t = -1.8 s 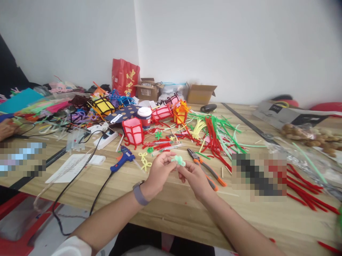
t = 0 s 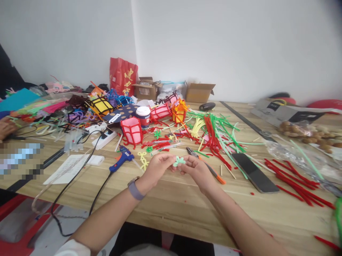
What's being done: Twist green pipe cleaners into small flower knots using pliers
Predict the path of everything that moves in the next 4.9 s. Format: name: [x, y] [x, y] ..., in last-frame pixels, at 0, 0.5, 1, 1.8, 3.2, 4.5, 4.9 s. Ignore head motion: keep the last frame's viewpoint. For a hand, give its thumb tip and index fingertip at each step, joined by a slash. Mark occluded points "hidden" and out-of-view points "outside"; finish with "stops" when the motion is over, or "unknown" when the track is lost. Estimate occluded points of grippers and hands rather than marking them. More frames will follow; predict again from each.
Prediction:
light green pipe cleaner flower: [179, 161] [177, 159] [177, 161] [174, 162] [176, 160] [171, 163] [172, 168]
left hand: [178, 160]/[179, 161] [179, 158]/[175, 160] [181, 161]/[177, 161] [180, 158]/[179, 166] [176, 159]/[175, 161] [178, 163]/[175, 167] [179, 169]/[178, 172]
right hand: [177, 164]/[179, 163] [176, 162]/[178, 162] [177, 160]/[179, 161] [177, 161]/[180, 165] [179, 159]/[181, 162] [175, 166]/[173, 165] [176, 169]/[175, 171]

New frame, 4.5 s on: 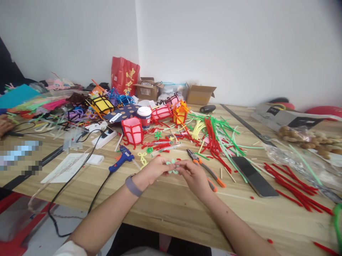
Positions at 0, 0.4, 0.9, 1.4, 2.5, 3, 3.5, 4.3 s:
left hand: [179, 165]/[176, 169] [180, 171]/[178, 174] [177, 161]/[176, 163] [180, 163]/[176, 168] [180, 164]/[177, 167] [178, 168]/[175, 167] [176, 158]/[175, 161] [180, 162]/[179, 163]

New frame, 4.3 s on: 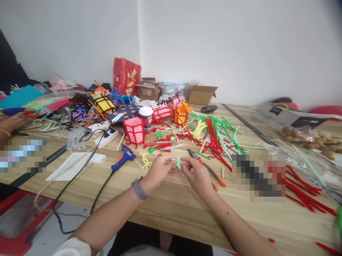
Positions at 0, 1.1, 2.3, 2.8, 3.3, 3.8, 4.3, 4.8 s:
left hand: [181, 161]/[181, 163] [178, 165]/[177, 168] [180, 162]/[178, 162] [180, 165]/[179, 169] [179, 165]/[177, 169] [179, 161]/[178, 160] [180, 166]/[179, 167] [178, 166]/[175, 172]
right hand: [183, 164]/[179, 161] [181, 165]/[179, 167] [180, 162]/[179, 168] [182, 164]/[175, 162] [180, 166]/[179, 168] [177, 164]/[178, 171] [182, 166]/[174, 162] [181, 168]/[177, 167]

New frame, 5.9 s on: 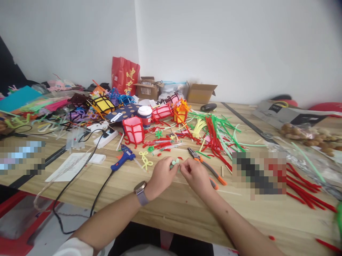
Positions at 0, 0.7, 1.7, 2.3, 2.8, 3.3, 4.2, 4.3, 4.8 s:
left hand: [177, 164]/[175, 169] [183, 167]/[179, 168] [178, 163]/[178, 160] [179, 165]/[180, 164] [181, 162]/[179, 161] [181, 160]/[179, 155] [178, 154]/[180, 157] [178, 153]/[180, 158] [179, 162]/[179, 162]
right hand: [181, 164]/[184, 171] [183, 165]/[177, 164] [179, 163]/[181, 170] [181, 162]/[182, 170] [181, 165]/[176, 164] [182, 163]/[180, 163] [182, 159]/[183, 166] [181, 159]/[183, 166] [179, 161]/[181, 168]

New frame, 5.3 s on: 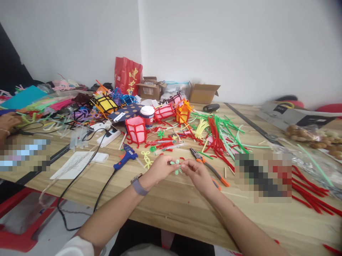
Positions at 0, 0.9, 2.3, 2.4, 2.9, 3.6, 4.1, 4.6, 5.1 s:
light green pipe cleaner flower: [177, 165] [174, 167] [175, 166] [175, 165] [176, 163] [175, 164] [179, 155] [177, 161] [176, 165]
left hand: [181, 165]/[178, 170] [179, 169]/[175, 171] [180, 168]/[173, 171] [179, 167]/[174, 170] [177, 161]/[174, 167] [177, 164]/[171, 169] [179, 161]/[178, 153] [176, 162]/[177, 160] [177, 167]/[178, 166]

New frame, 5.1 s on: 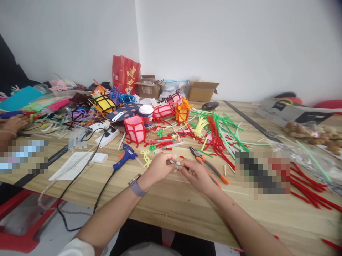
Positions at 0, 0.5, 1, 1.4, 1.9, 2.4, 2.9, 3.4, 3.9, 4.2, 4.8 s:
light green pipe cleaner flower: [176, 164] [176, 157] [177, 160] [177, 162] [179, 163] [176, 157] [169, 149] [169, 154] [174, 153] [163, 140] [166, 145]
orange and grey pliers: [206, 164] [206, 164] [206, 164] [206, 164] [206, 164] [205, 164] [208, 161] [182, 167] [189, 154] [190, 156] [179, 163]
left hand: [177, 166]/[178, 165] [178, 160]/[178, 154] [178, 164]/[179, 162] [177, 165]/[179, 162] [183, 165]/[181, 161] [180, 160]/[176, 156] [172, 151]/[168, 146] [172, 157]/[169, 153] [176, 154]/[171, 150] [164, 143]/[158, 138] [169, 147]/[164, 146]
right hand: [179, 167]/[181, 174] [177, 163]/[179, 169] [180, 164]/[182, 171] [181, 166]/[180, 173] [182, 159]/[184, 166] [199, 173]/[205, 164] [206, 165]/[195, 156] [182, 163]/[173, 166] [184, 167]/[181, 159] [186, 164]/[183, 163] [177, 174]/[177, 173]

